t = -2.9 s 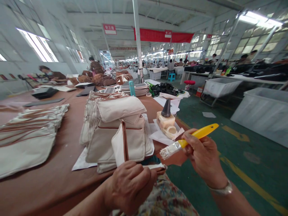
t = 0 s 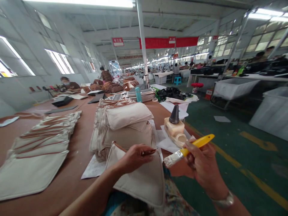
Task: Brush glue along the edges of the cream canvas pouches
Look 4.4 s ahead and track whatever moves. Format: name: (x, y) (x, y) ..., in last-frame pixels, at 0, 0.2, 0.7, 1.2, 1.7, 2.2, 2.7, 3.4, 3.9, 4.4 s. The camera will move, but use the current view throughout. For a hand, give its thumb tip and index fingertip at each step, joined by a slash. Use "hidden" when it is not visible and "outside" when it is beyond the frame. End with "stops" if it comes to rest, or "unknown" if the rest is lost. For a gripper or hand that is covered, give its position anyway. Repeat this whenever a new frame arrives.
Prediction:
yellow-handled glue brush: (188, 150) (179, 150) (186, 146) (192, 159) (197, 179) (230, 160) (231, 162) (181, 159) (178, 155) (182, 156)
cream canvas pouch: (139, 175) (143, 193) (147, 204) (136, 182) (139, 187) (150, 191) (120, 192) (127, 188) (129, 194) (129, 192)
left hand: (153, 159)/(155, 158) (159, 167)/(157, 172) (161, 181)/(155, 185) (167, 197)/(160, 196) (165, 195)/(156, 196) (176, 182)/(159, 175) (130, 138)/(125, 148) (148, 167)/(148, 170) (151, 179)/(155, 180) (154, 193)/(154, 192)
right hand: (186, 143)/(187, 147) (176, 142)/(177, 147) (182, 141)/(181, 147) (188, 152)/(188, 158) (188, 172)/(189, 181) (225, 152)/(223, 157) (229, 154)/(230, 159) (178, 155)/(180, 160) (169, 152)/(169, 156) (177, 151)/(178, 154)

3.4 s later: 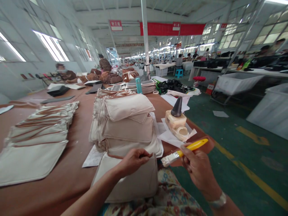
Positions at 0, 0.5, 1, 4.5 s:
yellow-handled glue brush: (184, 152) (182, 148) (186, 149) (243, 164)
cream canvas pouch: (128, 178) (131, 186) (131, 185) (63, 147)
bunch of cream canvas pouches: (129, 120) (129, 120) (129, 120) (126, 148)
left hand: (149, 158)/(149, 161) (153, 170)/(157, 171) (157, 184)/(156, 183) (106, 145)/(92, 139)
right hand: (182, 148)/(183, 152) (173, 145)/(173, 149) (182, 145)/(181, 147) (240, 157)/(248, 168)

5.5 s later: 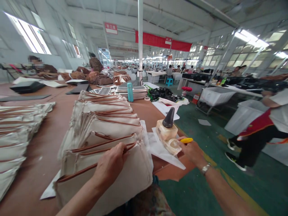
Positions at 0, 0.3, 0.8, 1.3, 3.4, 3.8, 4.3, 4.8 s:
yellow-handled glue brush: (182, 142) (187, 152) (204, 152) (177, 171) hidden (193, 174) (160, 167) (176, 166)
cream canvas pouch: (108, 183) (108, 189) (112, 207) outside outside stops
cream canvas pouch: hidden hidden (106, 169) (106, 169) (106, 169) outside outside outside
left hand: (126, 152)/(125, 151) (131, 157)/(131, 158) (134, 176)/(135, 176) (140, 199)/(145, 199) (109, 157)/(106, 169) (122, 177)/(117, 183) (130, 198)/(135, 200) (139, 211)/(140, 211)
right hand: (178, 141)/(176, 142) (182, 152)/(181, 152) (196, 150)/(196, 150) (174, 164)/(174, 166) unknown

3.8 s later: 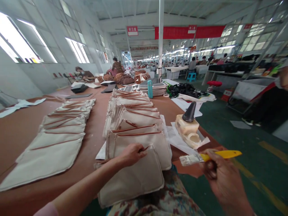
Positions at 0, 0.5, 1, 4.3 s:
yellow-handled glue brush: (210, 157) (178, 148) (193, 149) (223, 164)
cream canvas pouch: (131, 177) (138, 180) (142, 184) (54, 168)
cream canvas pouch: (146, 143) (146, 143) (146, 143) (140, 155)
left hand: (146, 153)/(143, 157) (153, 166)/(157, 169) (161, 174)/(161, 176) (158, 135)/(155, 133)
right hand: (206, 151)/(210, 158) (175, 145)/(176, 149) (187, 144)/(187, 150) (216, 161)/(220, 165)

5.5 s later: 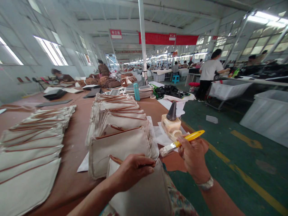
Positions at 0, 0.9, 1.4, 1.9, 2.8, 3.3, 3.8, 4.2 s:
yellow-handled glue brush: (182, 142) (185, 163) (185, 142) (185, 131) (194, 138) (182, 145) (182, 142) (182, 159)
cream canvas pouch: (140, 191) (136, 190) (97, 184) (43, 177) stops
cream canvas pouch: (119, 150) (119, 150) (119, 150) (125, 163) (134, 170) (140, 182) (139, 187) (135, 186)
right hand: (178, 136)/(180, 145) (180, 155)/(179, 160) unknown

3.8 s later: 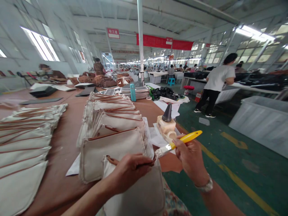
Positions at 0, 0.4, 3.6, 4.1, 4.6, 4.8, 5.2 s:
yellow-handled glue brush: (178, 143) (178, 159) (155, 135) (163, 141) (174, 147) (186, 154) (187, 155)
cream canvas pouch: (134, 189) (131, 188) hidden hidden (29, 140) stops
cream canvas pouch: (110, 151) (110, 151) (110, 151) (110, 151) (102, 138) (112, 142) (116, 144)
left hand: (151, 167)/(154, 171) (151, 183)/(151, 183) unknown
right hand: (176, 139)/(175, 142) (175, 151)/(177, 156) (151, 131)/(155, 137) (162, 134)/(167, 143) (174, 143)/(175, 145) (183, 149)/(183, 152) (185, 154)/(186, 156)

